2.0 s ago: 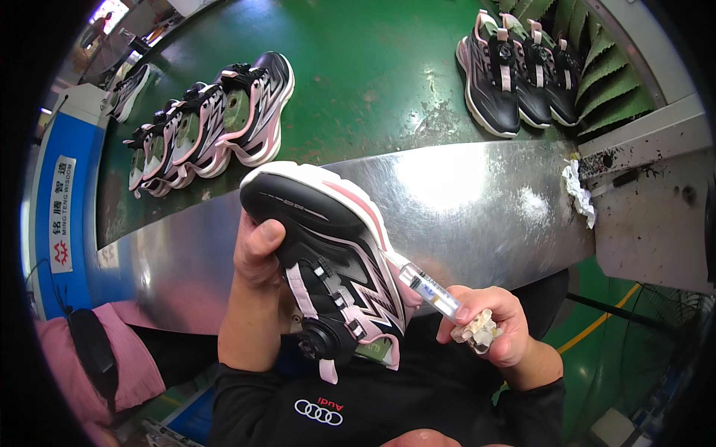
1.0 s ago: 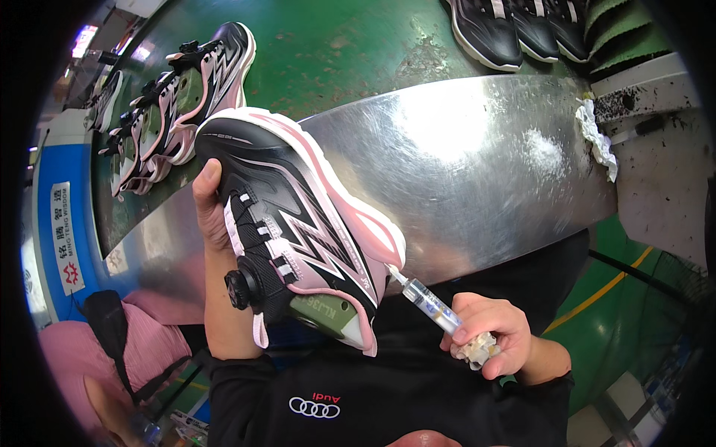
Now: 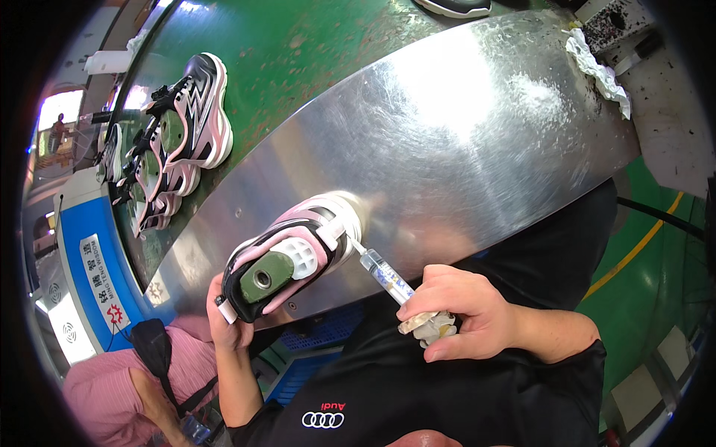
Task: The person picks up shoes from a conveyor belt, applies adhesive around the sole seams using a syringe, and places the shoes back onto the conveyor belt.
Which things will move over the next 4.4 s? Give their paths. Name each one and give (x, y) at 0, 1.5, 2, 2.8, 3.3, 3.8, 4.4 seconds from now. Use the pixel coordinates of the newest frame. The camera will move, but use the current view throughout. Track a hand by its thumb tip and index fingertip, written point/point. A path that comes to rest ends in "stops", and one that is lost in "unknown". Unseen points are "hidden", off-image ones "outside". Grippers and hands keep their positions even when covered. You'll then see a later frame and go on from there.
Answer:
glue syringe: (392, 282) (464, 389) (496, 376) (478, 350) (480, 363) (488, 143) (482, 146)
black and pink sneaker: (293, 255) (338, 269) (357, 253) (353, 231) (342, 228) (303, 267) outside
left hand: (220, 289)/(231, 274) (380, 350)/(409, 304) (422, 311)/(427, 239) (407, 301)/(439, 266) (399, 304)/(424, 274) (302, 368)/(325, 294) (248, 166)/(238, 159)
right hand: (422, 362)/(401, 315) outside/(463, 430) outside/(477, 422) (454, 389)/(452, 386) (452, 402)/(453, 408) (467, 221)/(473, 175) (463, 225)/(469, 175)

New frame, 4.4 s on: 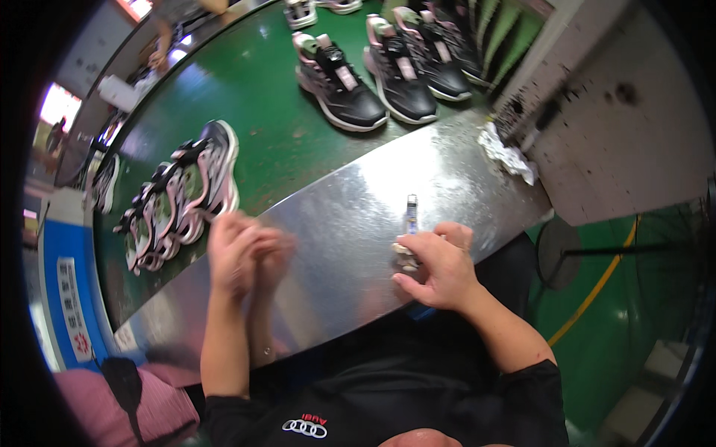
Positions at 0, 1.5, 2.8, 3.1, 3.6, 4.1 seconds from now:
glue syringe: (412, 221) (462, 241) (327, 291) (327, 287) (339, 280) (359, 280)
black and pink sneaker: (213, 170) (292, 255) (274, 306) (270, 305) (273, 298) (277, 285)
left hand: (253, 228)/(246, 222) (268, 198)/(263, 184) (294, 309)/(276, 251) (286, 304)/(267, 247) (272, 294)/(257, 239) (245, 268)/(261, 230)
right hand: (402, 276)/(403, 241) (457, 282)/(455, 244) (439, 343)/(350, 305) (426, 346)/(354, 305) (427, 335)/(364, 301) (432, 330)/(380, 299)

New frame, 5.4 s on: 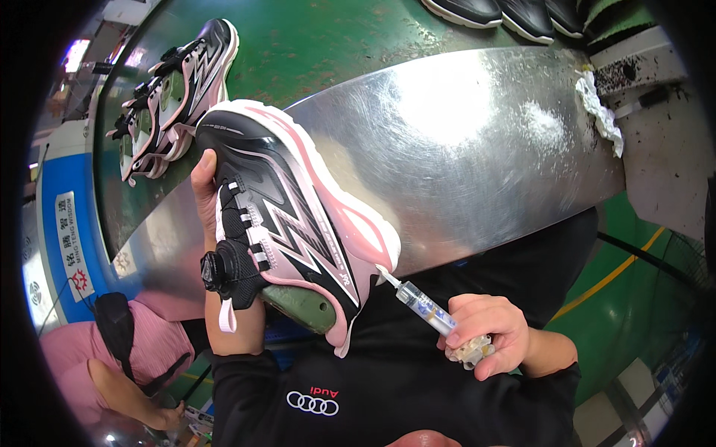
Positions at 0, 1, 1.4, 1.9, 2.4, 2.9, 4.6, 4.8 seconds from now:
glue syringe: (430, 312) (390, 293) (388, 307) (404, 348) (482, 392) (488, 379) (540, 256) (506, 189)
black and pink sneaker: (300, 223) (279, 257) (300, 273) (306, 270) (334, 272) (351, 264) (302, 284) (263, 265)
left hand: (201, 151)/(241, 121) (202, 284)/(210, 261) (254, 347)/(258, 302) (323, 358)/(340, 293) (392, 332)/(421, 299) (421, 306)/(436, 265) (299, 353)/(343, 300) (213, 315)/(218, 264)
right hand: (471, 383)/(446, 344) (414, 367)/(402, 330) (406, 384)/(393, 344) (426, 424)/(411, 383) outside/(475, 436) (453, 444)/(465, 422) (486, 309)/(514, 278) (478, 252)/(493, 214)

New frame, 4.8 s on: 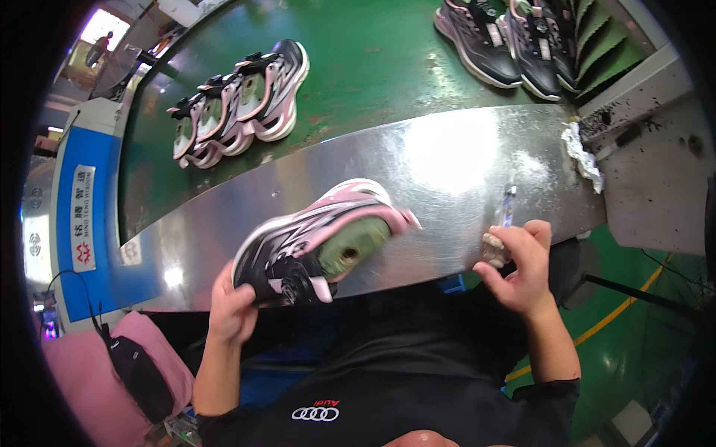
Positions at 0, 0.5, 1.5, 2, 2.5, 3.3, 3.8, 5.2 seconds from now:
glue syringe: (505, 215) (508, 197) (502, 194) (502, 193) (504, 194) (535, 212) (521, 228) (416, 249)
black and pink sneaker: (319, 246) (320, 232) (395, 133) (457, 49) stops
black and pink sneaker: (270, 89) (270, 89) (270, 89) (270, 89) (283, 87) (337, 189) (349, 217) (343, 256)
left hand: (251, 290)/(258, 252) (235, 197)/(256, 165) (348, 194)/(368, 171) (284, 159)/(275, 136) (273, 110)/(250, 85) (298, 121)/(300, 135) (303, 177)/(332, 129) (340, 262)/(333, 183)
right hand: (481, 264)/(494, 232) (480, 247)/(497, 208) (476, 249)/(493, 211) (475, 249)/(492, 211) (476, 247)/(493, 210) (520, 237)/(530, 209) (549, 305)/(528, 231) (568, 311)/(465, 275)

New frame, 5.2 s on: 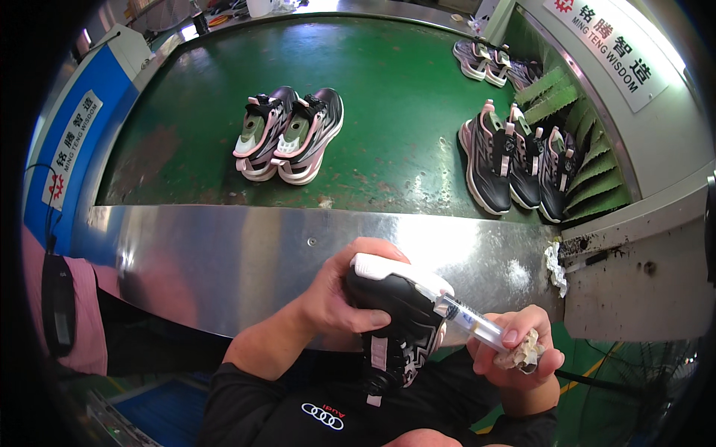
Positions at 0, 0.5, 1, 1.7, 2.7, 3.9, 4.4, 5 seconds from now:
glue syringe: (475, 325) (466, 322) (453, 332) (445, 363) (435, 352) (418, 369) (450, 415) (482, 416)
black and pink sneaker: (399, 322) (399, 304) (393, 287) (377, 286) (324, 291) (369, 323) (388, 327) (411, 327)
left hand: (383, 325)/(400, 260) (363, 294)/(374, 229) (350, 249)/(376, 214) (318, 216)/(354, 203) (262, 227)/(276, 218) (313, 396)/(323, 348) (363, 399)/(391, 371) (435, 374)/(453, 330)
right hand: (564, 357)/(504, 343) (526, 374)/(481, 341) (499, 378)/(462, 351) (481, 410)/(455, 383) (447, 401)/(441, 373) (422, 424)/(419, 391) outside/(455, 439) outside/(473, 441)

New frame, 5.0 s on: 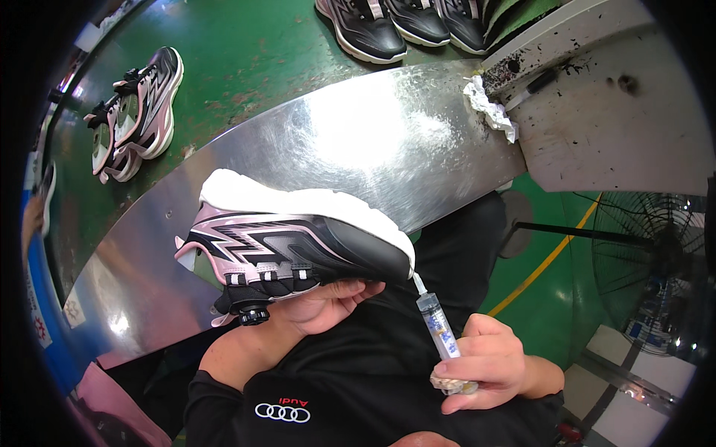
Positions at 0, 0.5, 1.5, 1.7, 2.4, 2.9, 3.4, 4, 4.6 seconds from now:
glue syringe: (441, 332) (422, 321) (488, 311) (455, 232) (446, 194) (452, 162) (444, 174) (442, 200) (332, 230)
black and pink sneaker: (291, 246) (291, 228) (278, 235) (236, 273) (323, 12) stops
black and pink sneaker: (148, 103) (148, 103) (148, 103) (148, 103) (148, 103) (161, 95) (162, 190) (202, 212) (193, 246)
left hand: (358, 291)/(363, 225) (358, 270)/(374, 242) (344, 297)/(368, 261) (267, 360)/(294, 304) (201, 149)/(189, 145) (162, 117)/(133, 98) (136, 253)/(108, 216) (164, 145)/(171, 151) (130, 219)/(160, 167)
right hand: (438, 412)/(435, 373) (401, 368)/(407, 352) (429, 376)/(460, 364) (423, 303)/(440, 259) (441, 238)/(441, 222) (458, 196)/(458, 192) (440, 203)/(438, 190) (424, 245)/(423, 201) (336, 292)/(314, 200)

